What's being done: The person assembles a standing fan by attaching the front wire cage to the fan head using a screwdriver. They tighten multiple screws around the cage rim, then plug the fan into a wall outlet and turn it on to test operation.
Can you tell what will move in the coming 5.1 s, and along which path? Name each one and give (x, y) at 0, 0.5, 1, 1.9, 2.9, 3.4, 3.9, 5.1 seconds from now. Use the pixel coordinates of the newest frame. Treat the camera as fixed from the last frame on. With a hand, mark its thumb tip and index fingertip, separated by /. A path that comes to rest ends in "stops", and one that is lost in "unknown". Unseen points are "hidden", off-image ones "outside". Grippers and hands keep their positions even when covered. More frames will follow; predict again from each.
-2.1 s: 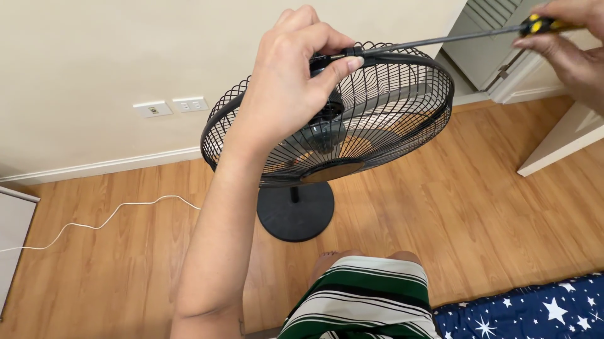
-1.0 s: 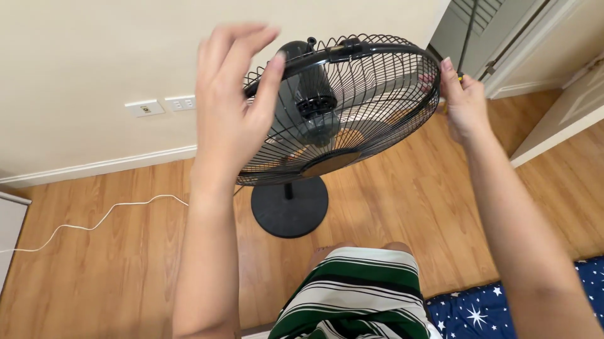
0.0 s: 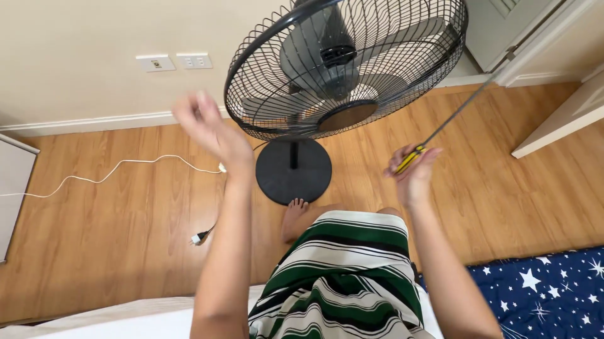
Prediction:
yellow and black screwdriver: (444, 125) (398, 143) (365, 196) hidden hidden hidden hidden (331, 198)
black power plug with white adapter: (199, 238) (199, 238) (199, 238) (202, 233) (215, 81) (212, 71) stops
left hand: (213, 101)/(217, 101) (339, 158)/(332, 187) (245, 222)/(247, 229) (206, 230)/(213, 249) (225, 81)/(228, 89) (218, 71)/(226, 81) (228, 76)/(226, 81) (297, 122)/(287, 119)
right hand: (443, 148)/(411, 153) (392, 163)/(373, 168) (350, 201)/(353, 216) (334, 226)/(340, 227) unknown

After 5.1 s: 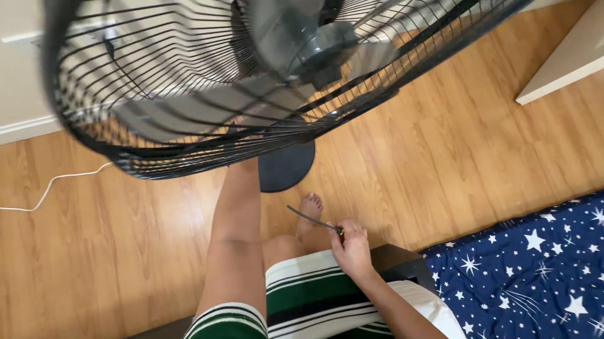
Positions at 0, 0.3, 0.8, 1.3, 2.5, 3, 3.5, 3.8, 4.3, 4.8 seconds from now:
yellow and black screwdriver: (319, 222) (325, 221) (341, 216) (378, 221) (393, 220) (397, 219) (390, 212) stops
left hand: (258, 111)/(243, 106) (227, 107)/(220, 108) (234, 151)/(240, 156) (285, 214)/(287, 208) unknown
right hand: (330, 229)/(337, 231) (333, 227)/(341, 229) (344, 225)/(350, 231) (356, 226)/(357, 247) (370, 219)/(366, 246) (373, 220)/(369, 244) (367, 212)/(361, 236) stops

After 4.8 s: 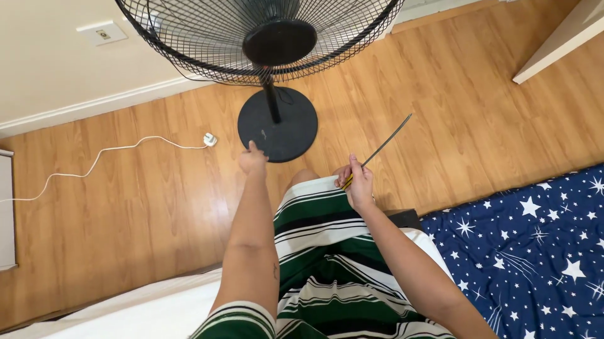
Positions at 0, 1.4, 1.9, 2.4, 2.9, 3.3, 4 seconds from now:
yellow and black screwdriver: (373, 155) (373, 151) (374, 151) (374, 150) (372, 149) (371, 133) (420, 86)
left hand: (252, 142)/(259, 151) (314, 156)/(327, 160) (323, 161)/(325, 156) (323, 161)/(324, 156) (318, 157)/(323, 155) (319, 134)/(328, 159) (349, 86)/(344, 124)
right hand: (355, 155)/(349, 176) (356, 154)/(351, 164) (356, 154)/(350, 164) (355, 154)/(351, 163) (354, 153)/(350, 162) (388, 131)/(358, 151) (449, 89)/(403, 114)

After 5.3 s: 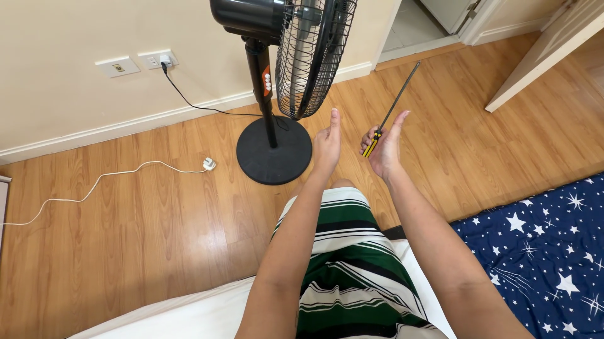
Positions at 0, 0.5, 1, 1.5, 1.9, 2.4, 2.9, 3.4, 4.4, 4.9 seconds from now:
yellow and black screwdriver: (389, 113) (387, 114) (384, 119) (379, 122) (353, 125) (336, 124) (332, 125) (329, 119) (334, 111) (334, 113)
left hand: (335, 110)/(332, 145) (340, 118)/(336, 149) (340, 120)/(336, 152) (334, 119)/(330, 152) (299, 118)/(306, 151) (283, 120)/(296, 147) (278, 118)/(293, 144) (272, 119)/(287, 145) (252, 119)/(273, 145) (249, 120)/(270, 147)
right hand: (411, 113)/(378, 135) (408, 114)/(376, 137) (405, 117)/(374, 140) (397, 121)/(368, 144) (367, 124)/(344, 146) (339, 127)/(324, 145) (337, 127)/(321, 144) (338, 122)/(320, 140) (343, 117)/(325, 135) (342, 120)/(325, 137)

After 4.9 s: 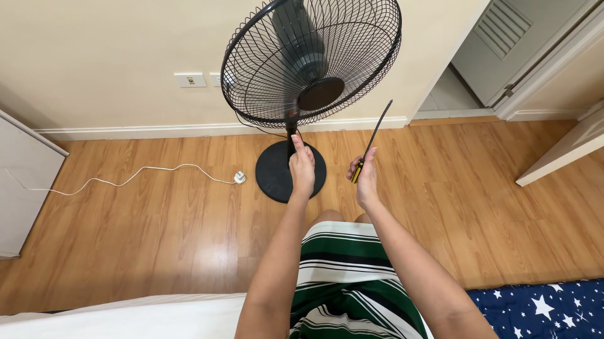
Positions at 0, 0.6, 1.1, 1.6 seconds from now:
right hand: (377, 149)/(358, 165) (375, 150)/(357, 164) (374, 152)/(355, 166) (369, 159)/(356, 173)

